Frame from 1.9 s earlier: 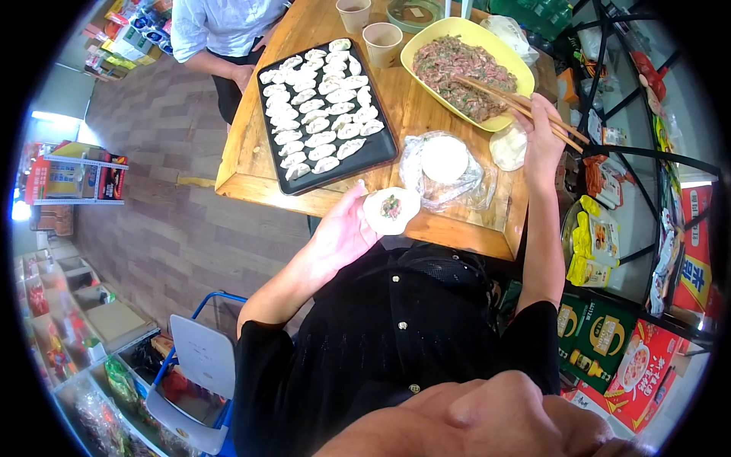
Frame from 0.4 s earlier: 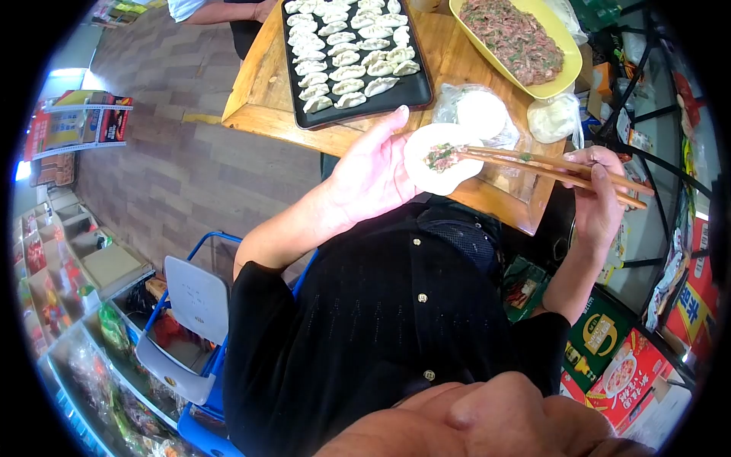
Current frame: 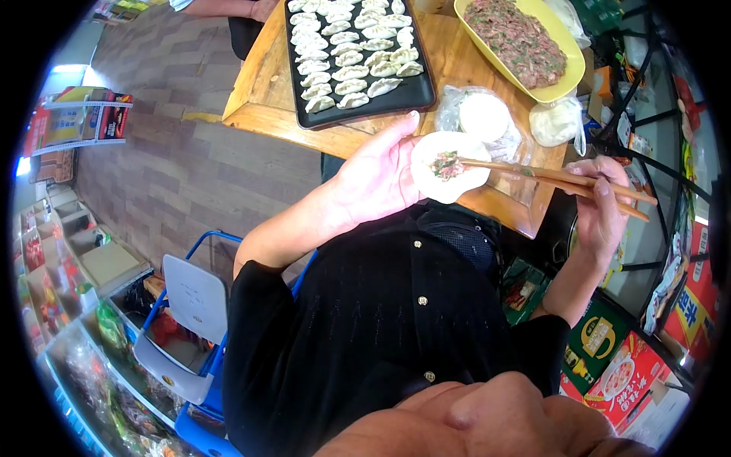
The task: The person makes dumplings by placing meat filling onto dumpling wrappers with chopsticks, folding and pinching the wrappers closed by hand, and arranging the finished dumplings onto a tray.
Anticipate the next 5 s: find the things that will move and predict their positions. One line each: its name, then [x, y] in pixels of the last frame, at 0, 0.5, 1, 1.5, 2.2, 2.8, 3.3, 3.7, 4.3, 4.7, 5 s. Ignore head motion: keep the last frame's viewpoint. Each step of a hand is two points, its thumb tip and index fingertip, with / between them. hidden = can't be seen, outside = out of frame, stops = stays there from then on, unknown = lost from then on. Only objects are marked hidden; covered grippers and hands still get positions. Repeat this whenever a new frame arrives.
pair of wooden chopsticks: [554, 178] [561, 174] [595, 109] [587, 102] stops
round white dumpling wrapper: [450, 166] [458, 155] [461, 162] [485, 191] [516, 181] [510, 175] [514, 163] [527, 157] [510, 161] [508, 157] [506, 154]
left hand: [405, 114]/[460, 140] [419, 106]/[474, 129] [430, 114]/[480, 135] [465, 144]/[502, 157] [515, 194]/[528, 160] outside [423, 1]/outside [473, 13]/[490, 5] [459, 131]/[502, 145] [455, 180]/[498, 177] [464, 209]/[509, 180]
right hand: [602, 183]/[594, 161] [603, 169]/[594, 152] [601, 99]/[595, 91] [561, 155]/[557, 141] [546, 177]/[521, 158] [543, 178]/[501, 144] [551, 169]/[509, 131] [571, 155]/[532, 121] [556, 155]/[522, 122] [552, 147]/[516, 118] [548, 142]/[511, 116]

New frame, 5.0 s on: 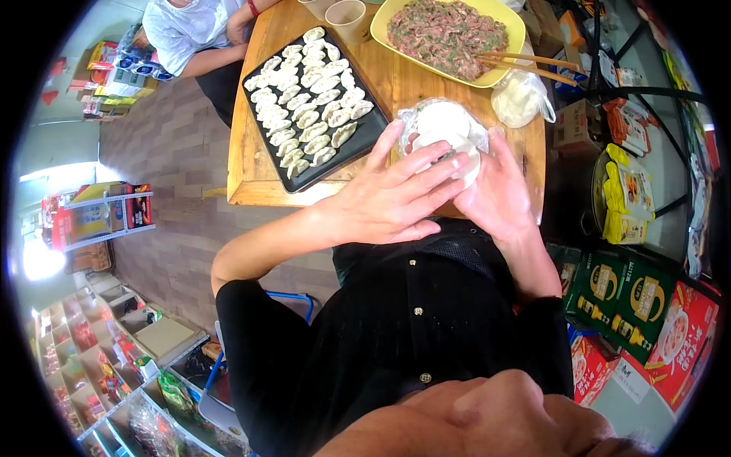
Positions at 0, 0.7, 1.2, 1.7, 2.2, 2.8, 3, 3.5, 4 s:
round white dumpling wrapper: [452, 162] [439, 186] [443, 171] [452, 188] [450, 187] [448, 191] [442, 195] [435, 185] [429, 189]
left hand: [429, 228]/[459, 187] [442, 205]/[451, 156] [431, 213]/[451, 214] [431, 211]/[433, 210] [435, 185]/[430, 179] [437, 188]/[425, 168] [437, 193]/[423, 163] [421, 205]/[377, 135] [405, 201]/[378, 148]
right hand: [491, 131]/[444, 122] [489, 141]/[426, 146] [491, 131]/[431, 133] [488, 162]/[445, 151] [453, 198]/[437, 164] [467, 192]/[439, 167] [463, 200]/[438, 170] [450, 190]/[439, 171] [447, 188]/[432, 171]

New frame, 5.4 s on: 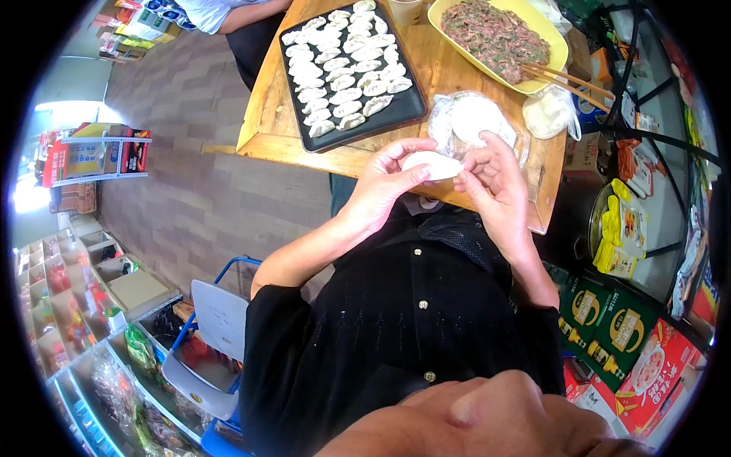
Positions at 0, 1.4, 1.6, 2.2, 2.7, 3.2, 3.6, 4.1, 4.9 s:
round white dumpling wrapper: [433, 166] [424, 171] [425, 172] [427, 172] [429, 174] [435, 173] [436, 174] [438, 178] [434, 183]
left hand: [428, 166]/[432, 145] [438, 181]/[441, 174] [436, 175]/[435, 170] [433, 174]/[436, 165] [437, 178]/[437, 169] [436, 174]/[436, 167] [435, 179]/[437, 166] [435, 180]/[436, 170] [428, 177]/[426, 168]
right hand: [461, 177]/[474, 135] [449, 181]/[475, 135] [446, 184]/[473, 135] [447, 180]/[476, 136] [448, 179]/[474, 137] [446, 186]/[466, 145] [449, 183]/[474, 139] [445, 180]/[470, 140] [440, 183]/[467, 137]

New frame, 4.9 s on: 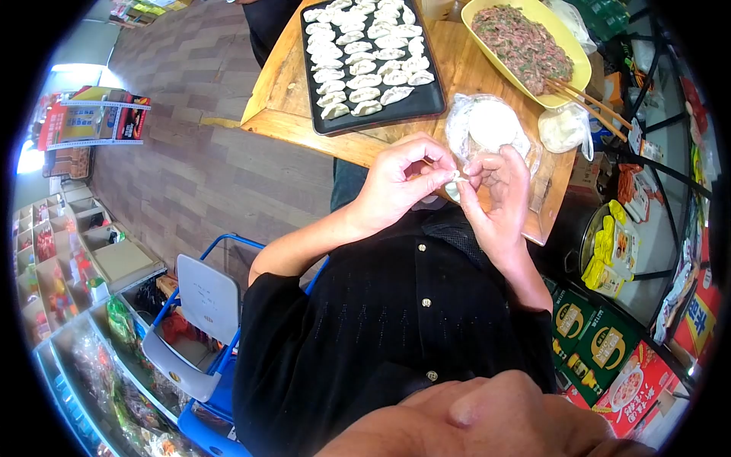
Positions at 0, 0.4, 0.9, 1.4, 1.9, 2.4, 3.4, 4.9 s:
round white dumpling wrapper: [455, 184] [455, 185] [457, 185] [451, 172] [447, 156] [443, 143] [440, 131] [425, 95]
left hand: [449, 176]/[448, 167] [447, 176]/[448, 165] [450, 186]/[455, 169] [439, 175]/[442, 166] [437, 155]/[444, 142] [440, 144]/[444, 128] [435, 130]/[438, 119] [462, 168]/[469, 163]
right hand: [459, 184]/[496, 143] [460, 185]/[496, 142] [464, 185]/[472, 159] [454, 190]/[446, 170] [462, 145]/[473, 113] [450, 155]/[454, 120] [455, 143]/[462, 105] [540, 190]/[540, 177]

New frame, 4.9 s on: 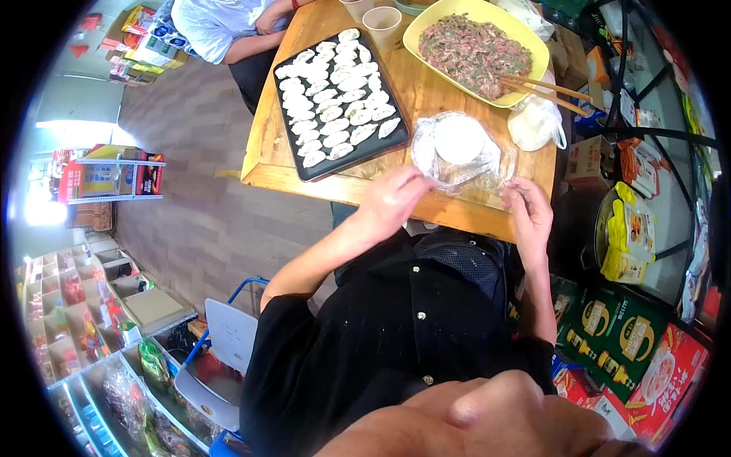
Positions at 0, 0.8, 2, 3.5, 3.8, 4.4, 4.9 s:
pair of wooden chopsticks: [547, 91] [547, 91] [547, 91] [547, 91] [545, 81] [557, 49] [538, 60]
round white dumpling wrapper: [458, 138] [458, 138] [465, 142] [422, 201] [434, 214] [423, 202] [421, 197]
left hand: [424, 190]/[428, 184] [459, 132]/[464, 121] [478, 142]/[480, 135] [402, 200]/[430, 190] [420, 211]/[442, 207] [415, 196]/[439, 191] [411, 190]/[434, 180]
right hand: [513, 194]/[511, 180] [488, 146]/[489, 132] [480, 150]/[483, 137] [537, 108]/[548, 95] [535, 67]/[527, 63] [552, 37]/[549, 30] [536, 49]/[532, 41]

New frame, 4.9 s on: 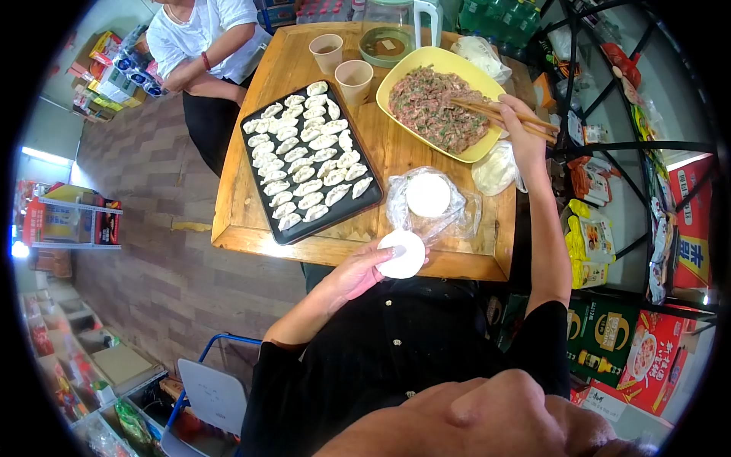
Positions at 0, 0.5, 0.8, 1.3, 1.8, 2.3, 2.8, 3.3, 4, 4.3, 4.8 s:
pair of wooden chopsticks: [505, 115] [503, 110] [523, 117] [523, 153] [504, 257] [502, 249] [540, 186] [509, 139] [514, 121] [499, 117] [499, 122]
round white dumpling wrapper: [400, 254] [399, 254] [399, 254] [408, 226] [411, 256] [411, 260] [407, 240] [403, 236] [405, 244] [406, 248] [407, 254]
right hand: [504, 107]/[500, 97] [500, 103]/[496, 95] [525, 111]/[517, 104] [544, 151]/[533, 134] [529, 266]/[530, 216] [533, 244]/[522, 218] [555, 176]/[541, 164] [508, 128]/[499, 126] [520, 113]/[513, 106] [499, 108]/[492, 103] [502, 114]/[496, 108]

